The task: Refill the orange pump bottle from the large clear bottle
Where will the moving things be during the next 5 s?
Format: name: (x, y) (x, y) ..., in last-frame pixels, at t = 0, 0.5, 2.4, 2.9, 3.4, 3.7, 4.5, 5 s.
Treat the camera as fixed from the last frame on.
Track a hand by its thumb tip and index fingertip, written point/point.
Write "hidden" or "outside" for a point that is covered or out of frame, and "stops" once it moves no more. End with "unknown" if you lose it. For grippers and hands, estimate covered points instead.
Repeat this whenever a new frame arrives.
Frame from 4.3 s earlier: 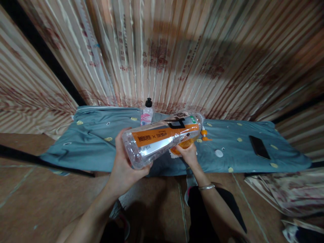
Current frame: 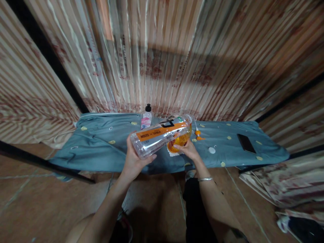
left hand: (157, 156)/(137, 133) (158, 156)/(137, 134) (158, 153)/(143, 137) (157, 154)/(140, 135) (161, 153)/(144, 136) (159, 153)/(145, 137) (153, 152)/(143, 140) (152, 147)/(144, 134)
right hand: (172, 146)/(177, 137) (172, 141)/(177, 134) (140, 232)/(136, 185) (121, 208)/(119, 204) (125, 190)/(126, 186) (176, 161)/(174, 163) (171, 143)/(178, 134) (171, 142)/(178, 132)

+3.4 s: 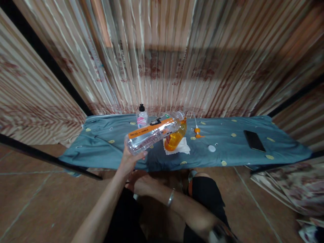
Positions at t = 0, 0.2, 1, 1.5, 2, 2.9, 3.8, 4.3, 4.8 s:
large clear bottle with orange label: (154, 133) (152, 134) (147, 134) (147, 131) (146, 131) (142, 130) stops
left hand: (149, 151)/(136, 135) (147, 151)/(136, 137) (142, 150)/(135, 139) (141, 146)/(136, 134) (140, 145)/(136, 135) (135, 143)/(130, 134) (136, 144)/(129, 133) (134, 143)/(129, 133) (135, 144)/(127, 130)
right hand: (121, 185)/(123, 182) (168, 160)/(168, 161) (166, 142)/(175, 132) (167, 140)/(174, 131) (167, 141)/(175, 132) (166, 142)/(173, 133) (166, 142)/(174, 133) stops

